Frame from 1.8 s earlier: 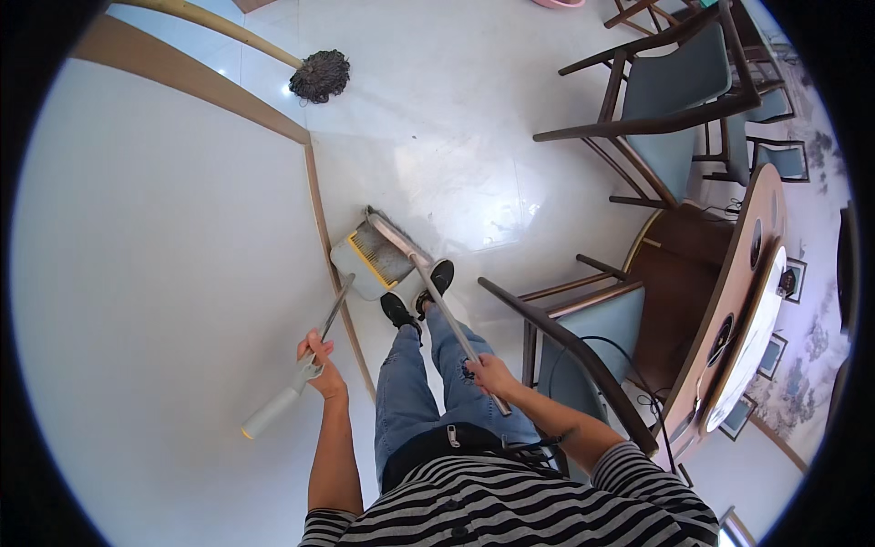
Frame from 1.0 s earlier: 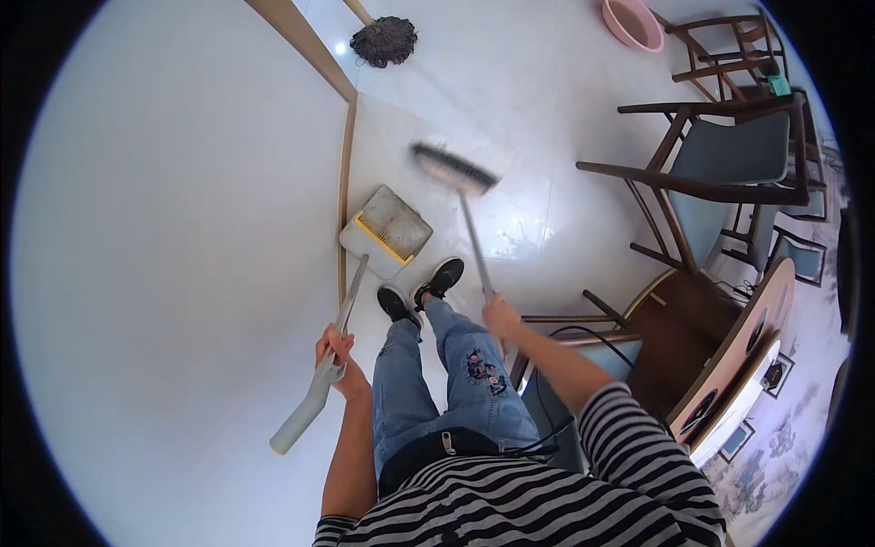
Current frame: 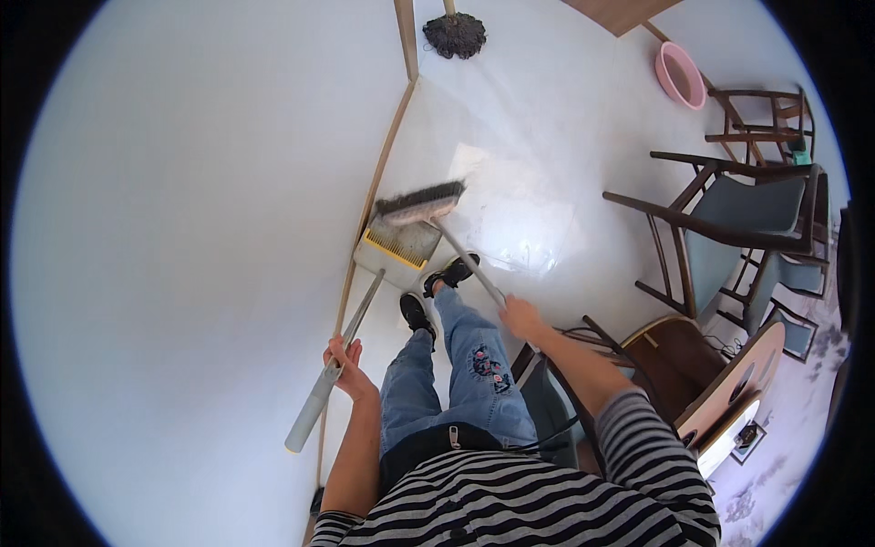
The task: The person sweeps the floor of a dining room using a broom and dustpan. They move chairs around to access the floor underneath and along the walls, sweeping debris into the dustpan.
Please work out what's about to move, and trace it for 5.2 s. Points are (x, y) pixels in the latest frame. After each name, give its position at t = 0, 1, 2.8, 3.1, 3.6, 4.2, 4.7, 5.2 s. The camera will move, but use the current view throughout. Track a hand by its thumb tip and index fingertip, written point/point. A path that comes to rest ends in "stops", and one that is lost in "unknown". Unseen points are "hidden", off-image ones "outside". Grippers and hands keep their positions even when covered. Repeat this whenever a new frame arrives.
long-handled broom: (458, 249) (467, 274) (478, 248) (483, 210) (440, 302) (520, 269) (526, 300) (506, 285)
gray and yellow dustpan: (384, 267) (380, 275) (363, 282) (367, 301) (361, 305) (367, 308) (377, 314) (390, 340)
left hand: (333, 341)/(339, 341) (328, 340)/(332, 339) (334, 361)/(341, 357) (334, 372)/(339, 370) (332, 380)/(338, 377) (339, 361)/(338, 357) (342, 374)/(342, 369) (336, 392)/(338, 388)
right hand: (503, 311)/(509, 305) (500, 349)/(506, 356) (525, 328)/(536, 330) (508, 281)/(517, 285) (497, 359)/(509, 358) (523, 317)/(520, 326) (510, 338)/(507, 345) (490, 340)/(492, 349)

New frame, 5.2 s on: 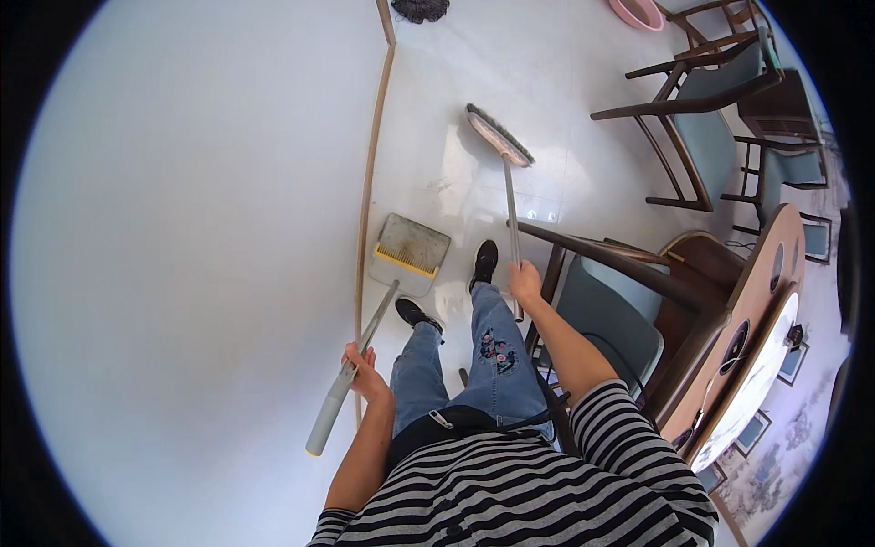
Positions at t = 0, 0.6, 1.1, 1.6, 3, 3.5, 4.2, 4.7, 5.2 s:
long-handled broom: (510, 198) (444, 289) (432, 237) (459, 229) (529, 156) (484, 100) (480, 100) (482, 120) (496, 94)
gray and yellow dustpan: (399, 276) (379, 288) (371, 299) (367, 302) (456, 86) (447, 39) (449, 37) (446, 40) (441, 43)
left hand: (349, 346)/(353, 345) (353, 350)/(357, 348) (345, 362)/(350, 363) (344, 367)/(349, 365) (385, 100)/(379, 107) (397, 43)/(394, 50) (399, 42)/(395, 47) (394, 42)/(390, 50) (384, 45)/(381, 54)
right hand: (509, 261)/(513, 272) (473, 341)/(478, 346) (472, 294)/(480, 286) (493, 290)/(502, 296) (527, 222)/(524, 235) (504, 176)/(501, 193) (502, 174)/(500, 192) (473, 175)/(475, 187) (503, 158)/(500, 176)

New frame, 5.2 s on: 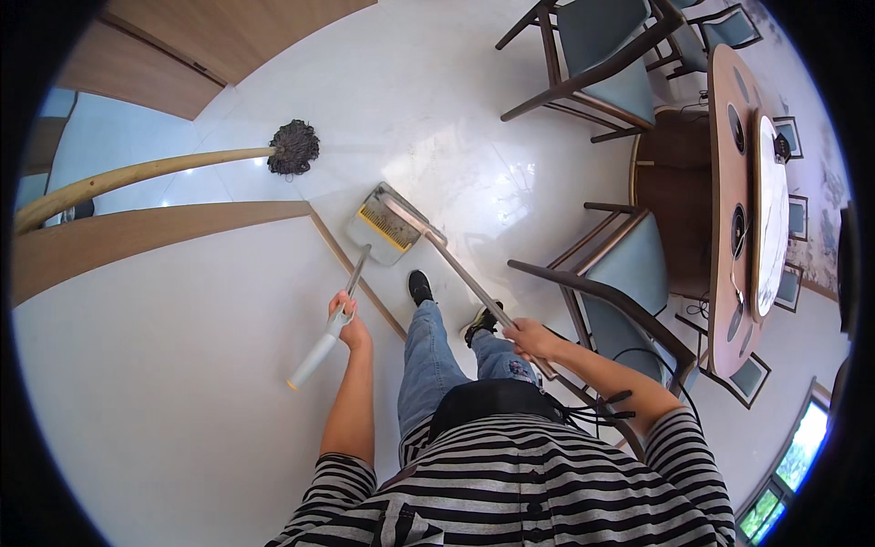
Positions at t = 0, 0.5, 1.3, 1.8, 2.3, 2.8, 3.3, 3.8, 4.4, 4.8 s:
long-handled broom: (458, 269) (400, 283) (394, 273) (416, 245) (396, 276) (421, 251) (429, 283) (497, 293) (524, 351) (543, 417)
left hand: (343, 293)/(344, 293) (343, 294)/(344, 294) (347, 299)/(348, 298) (339, 298)/(340, 298) (341, 299)/(343, 300) (340, 298)/(342, 299) (335, 303)/(336, 302) (320, 299)/(320, 299) (326, 281)/(317, 287) (495, 309)/(490, 296)
right hand: (505, 331)/(510, 342) (457, 341)/(461, 341) (440, 332)/(445, 332) (454, 322)/(459, 321) (446, 345)/(453, 348) (445, 318)/(450, 318) (495, 358)/(500, 356) (539, 392)/(542, 391) (532, 414)/(535, 417) (521, 453)/(523, 459)

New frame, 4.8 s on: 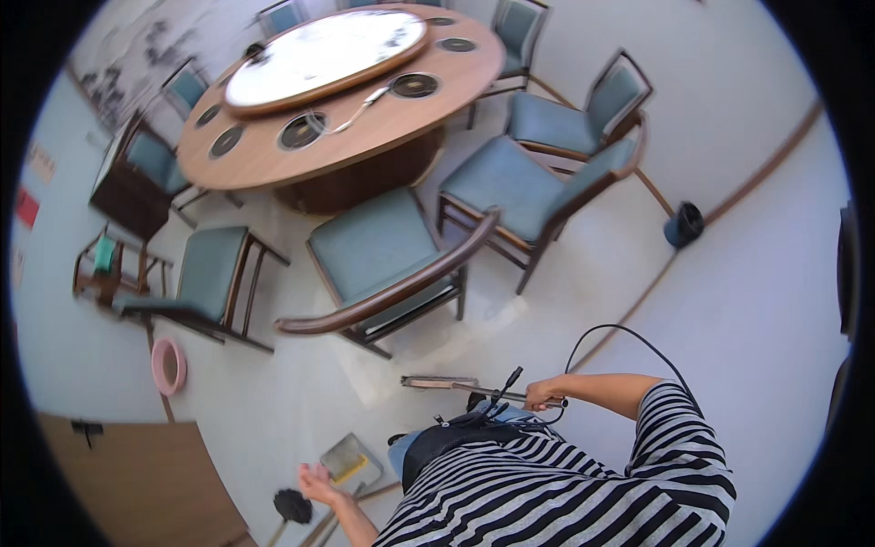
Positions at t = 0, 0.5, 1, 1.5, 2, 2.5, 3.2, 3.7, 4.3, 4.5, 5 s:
long-handled broom: (479, 390) (561, 336) (625, 289) (672, 227) (672, 165) (651, 109) (590, 50) (540, 24) (501, 17) (492, 12) (480, 2)
left hand: (300, 471)/(301, 466) (459, 245)/(464, 234) (636, 122)/(640, 126) (695, 126)/(697, 129) (669, 77)/(672, 80) (650, 53)/(649, 50) (581, 10)/(576, 5) (533, 1)/outside outside outside outside
right hand: (527, 411)/(533, 410) (578, 374)/(586, 377) (627, 332)/(630, 339) (673, 252)/(676, 256) (684, 184)/(688, 187) (669, 124)/(672, 127) (605, 58)/(609, 58) (549, 30)/(552, 29) (511, 18)/(513, 17) (502, 14)/(504, 12) (484, 4)/(486, 3)

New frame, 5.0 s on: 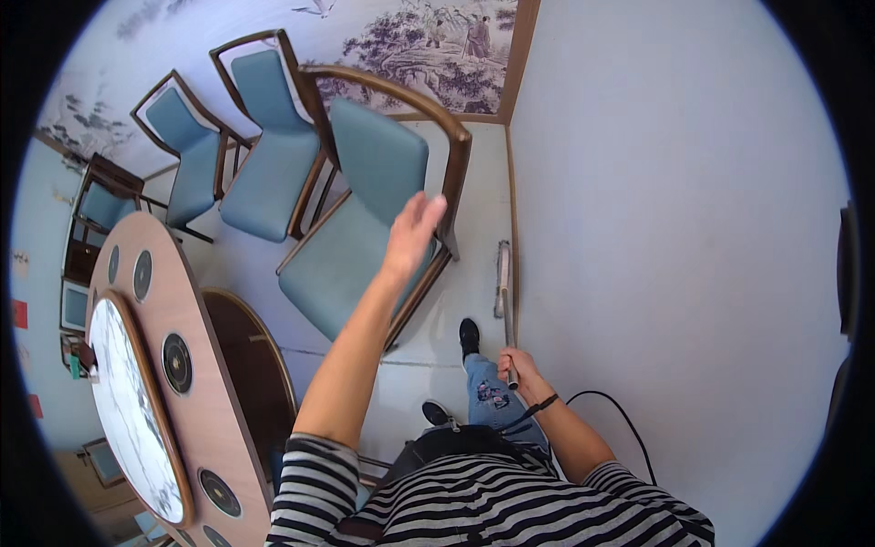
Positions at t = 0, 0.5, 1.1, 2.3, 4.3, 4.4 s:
long-handled broom: (507, 315) (510, 259) (485, 251) (474, 247) (383, 211) (375, 206)
wooden chair with teal cushions: (362, 232) (365, 240) (345, 324) (346, 360) (328, 334) (328, 334)
left hand: (430, 202)/(416, 196) (427, 119)/(438, 141) (408, 372)/(404, 392) (411, 469)/(399, 490) (307, 342)/(296, 356) (306, 338)/(295, 353)
right hand: (500, 348)/(507, 354) (519, 290)/(527, 291) (504, 278)/(513, 280) (496, 265)/(506, 262) (407, 229)/(413, 231) (397, 222)/(403, 224)

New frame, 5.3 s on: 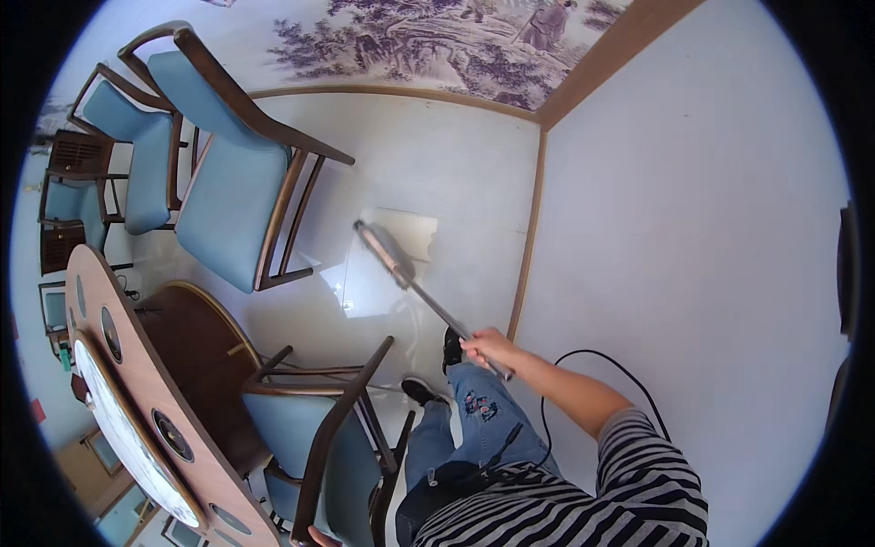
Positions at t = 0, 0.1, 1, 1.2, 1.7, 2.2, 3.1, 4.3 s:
long-handled broom: (428, 301) (432, 311) (498, 317) (491, 369) (502, 257) (516, 155) (502, 154) (525, 127)
wooden chair with teal cushions: (241, 187) (241, 187) (241, 187) (241, 187) (241, 187) (241, 187) (230, 182) (212, 257)
left hand: (312, 528)/(307, 536) (311, 527)/(306, 535) (216, 326)/(217, 313) (233, 218)/(236, 207) (265, 148)/(268, 141) (285, 71)/(291, 63) (246, 149)/(246, 137) (240, 313)/(224, 333)
right hand: (463, 342)/(466, 347) (463, 334)/(469, 340) (498, 390)/(498, 399) (467, 418)/(464, 426) (481, 255)/(485, 259) (489, 176)/(490, 183) (465, 191)/(466, 197) (491, 150)/(489, 152)

